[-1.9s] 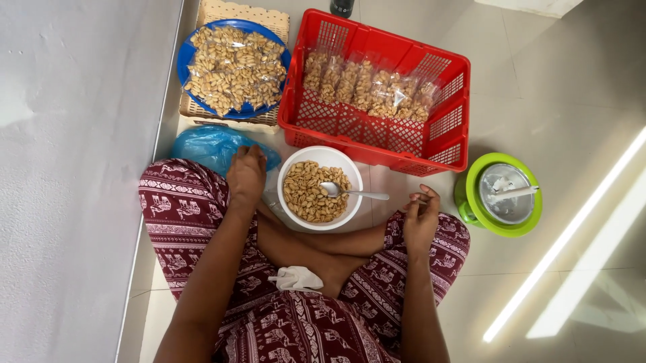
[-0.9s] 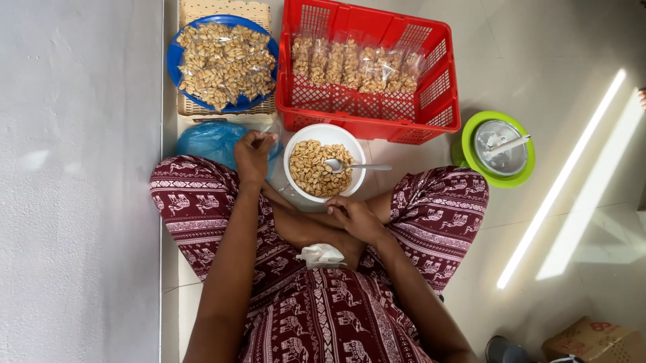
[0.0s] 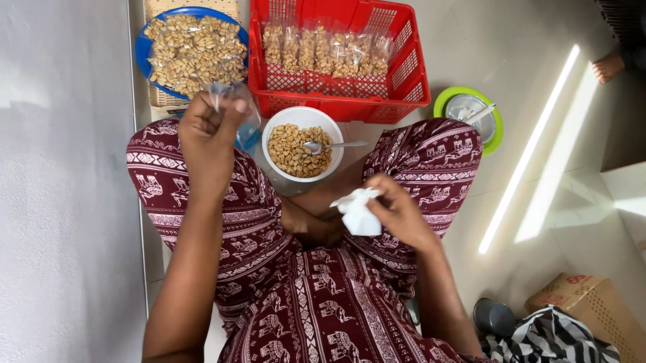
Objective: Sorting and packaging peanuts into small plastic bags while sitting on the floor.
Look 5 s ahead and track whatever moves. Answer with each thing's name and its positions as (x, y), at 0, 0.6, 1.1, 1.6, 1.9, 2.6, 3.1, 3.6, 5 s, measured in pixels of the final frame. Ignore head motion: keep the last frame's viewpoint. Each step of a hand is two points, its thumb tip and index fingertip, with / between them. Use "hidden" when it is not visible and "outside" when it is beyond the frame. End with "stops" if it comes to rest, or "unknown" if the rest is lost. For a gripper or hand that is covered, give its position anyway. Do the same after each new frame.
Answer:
crumpled white tissue: (358, 212) outside (593, 208) (456, 196) (462, 217) (477, 269) (488, 308) (456, 293) (436, 168)
small clear plastic bag: (234, 104) (279, 122) (282, 126) (272, 110) (284, 102) (279, 108) (276, 98) (272, 102) (293, 116)
left hand: (242, 98)/(237, 103) (288, 126)/(282, 117) (288, 128)/(283, 122) (272, 100)/(269, 111) (283, 91)/(282, 101) (276, 96)/(275, 100) (275, 90)/(274, 93) (271, 96)/(268, 94) (292, 123)/(294, 121)
right hand: (367, 203)/(364, 194) outside (608, 197)/(595, 182) (490, 181)/(486, 196) (487, 186)/(484, 202) (475, 229)/(471, 243) (463, 264)/(460, 277) (458, 253)/(436, 254) (440, 152)/(438, 151)

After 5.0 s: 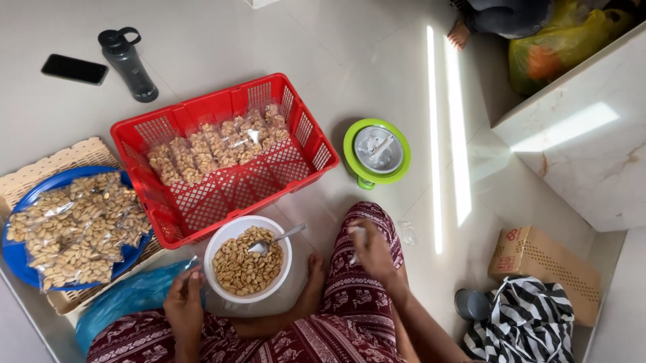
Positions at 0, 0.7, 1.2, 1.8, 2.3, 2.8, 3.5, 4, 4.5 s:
crumpled white tissue: (356, 236) (289, 289) (276, 300) (255, 319) stops
small clear plastic bag: (194, 267) (212, 280) (236, 280) (244, 275) (242, 276) (239, 277) (238, 274) (236, 278) (239, 284)
left hand: (196, 277)/(198, 269) (223, 280)/(216, 281) (242, 281)/(237, 279) (242, 273)/(237, 275) (240, 275)/(236, 275) (238, 274)/(234, 274) (242, 277)/(238, 256) (243, 283)/(238, 265) (241, 283)/(236, 262)
right hand: (352, 231)/(351, 224) (290, 283)/(285, 261) (249, 289)/(246, 281) (253, 272)/(250, 266) (242, 270)/(245, 264) (244, 273)/(238, 271) (242, 282)/(238, 279) (246, 285)/(243, 287) (245, 295)/(237, 285)

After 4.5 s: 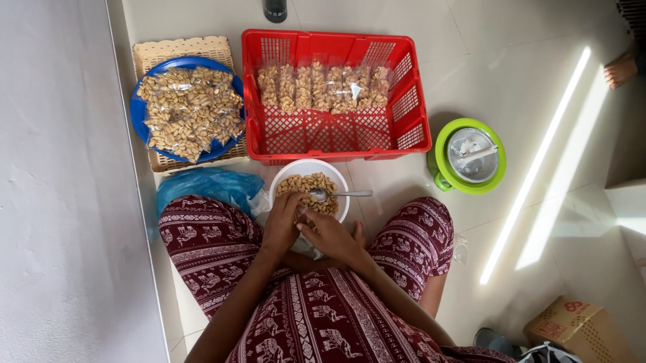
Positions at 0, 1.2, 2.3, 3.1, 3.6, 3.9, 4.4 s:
metal spoon: (339, 194) (340, 195) (352, 192) (330, 190) (325, 191) (325, 190) (333, 203)
small clear plastic bag: (302, 213) (295, 205) (295, 197) (306, 198) (303, 197) (301, 197) (288, 198)
left hand: (303, 213)/(308, 192) (304, 208)/(295, 187) (306, 202)/(294, 181) (318, 206)/(309, 180) (310, 203)/(306, 194) (309, 203)/(306, 190) (293, 203)/(287, 191)
right hand: (304, 224)/(300, 213) (365, 193)/(352, 196) (396, 186)/(378, 189) (343, 188)/(333, 186) (336, 189)/(328, 185) (338, 189)/(330, 186) (351, 196)/(338, 199)

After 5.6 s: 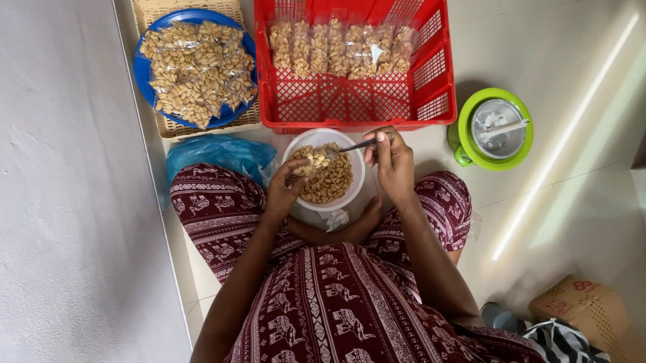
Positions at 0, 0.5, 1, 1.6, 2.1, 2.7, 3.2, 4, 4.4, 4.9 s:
metal spoon: (353, 147) (365, 141) (342, 155) (363, 145) (364, 156) (340, 163) (336, 163) (348, 174) stops
small clear plastic bag: (307, 167) (305, 167) (308, 169) (306, 169) (306, 163) (319, 162) (318, 162) (305, 180) (316, 188) (321, 192)
left hand: (307, 177)/(307, 160) (307, 177)/(307, 162) (309, 178)/(307, 162) (307, 177)/(306, 163) (313, 172)/(310, 158) (324, 166)/(322, 155) (321, 170)/(318, 156) (313, 187)/(309, 174) (324, 198)/(319, 175) (316, 186)/(318, 192)
right hand: (381, 132)/(366, 138) (413, 126)/(393, 132) (362, 143)/(351, 147) (409, 127)/(390, 134) (406, 158)/(385, 157) (354, 167)/(347, 167) (347, 166)/(344, 164) (379, 171)/(382, 161) (327, 187)/(328, 182) (323, 186)/(325, 185)

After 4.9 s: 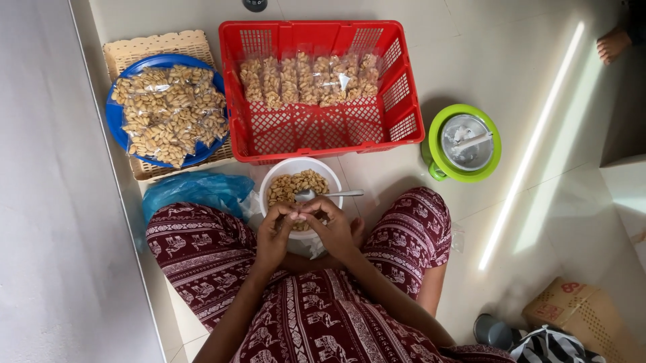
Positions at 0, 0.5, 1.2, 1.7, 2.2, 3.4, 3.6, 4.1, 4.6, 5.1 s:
small clear plastic bag: (300, 218) (347, 141) (341, 85) (335, 79) (344, 83) stops
small clear plastic bag: hidden hidden hidden hidden hidden (232, 184) (238, 180) (280, 185) (289, 195) (308, 199)
left hand: (295, 212)/(298, 218) (194, 186)/(197, 179) (182, 175)/(181, 182) (180, 178)/(179, 184) (184, 184)/(183, 187) (229, 188)/(226, 189) (236, 184)/(226, 174) (271, 178)/(274, 176) (291, 193)/(289, 197) (306, 211)/(309, 200)
right hand: (302, 212)/(304, 211) (353, 137)/(351, 133) (353, 91)/(348, 90) (354, 87)/(353, 70) (397, 114)/(402, 94) (418, 187)/(416, 176) (418, 187)/(415, 176) (334, 197)/(328, 191) (300, 206)/(299, 207) (315, 208)/(319, 208)

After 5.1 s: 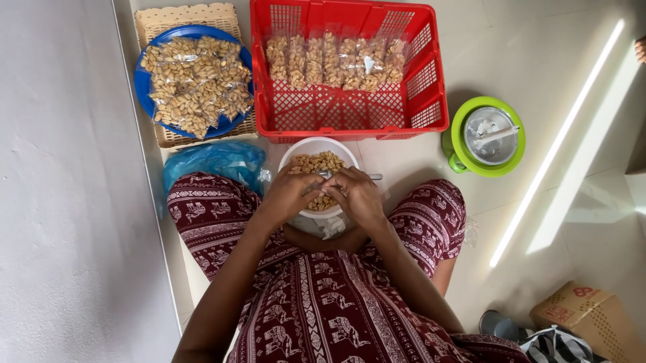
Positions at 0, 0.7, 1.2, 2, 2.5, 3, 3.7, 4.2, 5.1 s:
metal spoon: (353, 176) (353, 176) (352, 164) (357, 169) (358, 166) (357, 166) (338, 167) (333, 161) (357, 150)
small clear plastic bag: (321, 179) (296, 178) (293, 182) (295, 180) (301, 168) (302, 165) (311, 171) (305, 170) (285, 165)
left hand: (319, 191)/(322, 180) (302, 181)/(297, 182) (292, 180)/(296, 176) (299, 178)/(300, 175) (306, 164)/(304, 160) (305, 159)/(304, 163) (322, 182)/(304, 141) (316, 181)/(310, 169) (292, 168)/(293, 153)
right hand: (327, 189)/(331, 190) (374, 163)/(389, 157) (371, 169)/(360, 163) (395, 166)/(380, 165) (403, 160)/(386, 162) (398, 160)/(381, 164) (359, 168)/(348, 165) (355, 166)/(343, 162) (383, 147)/(370, 147)

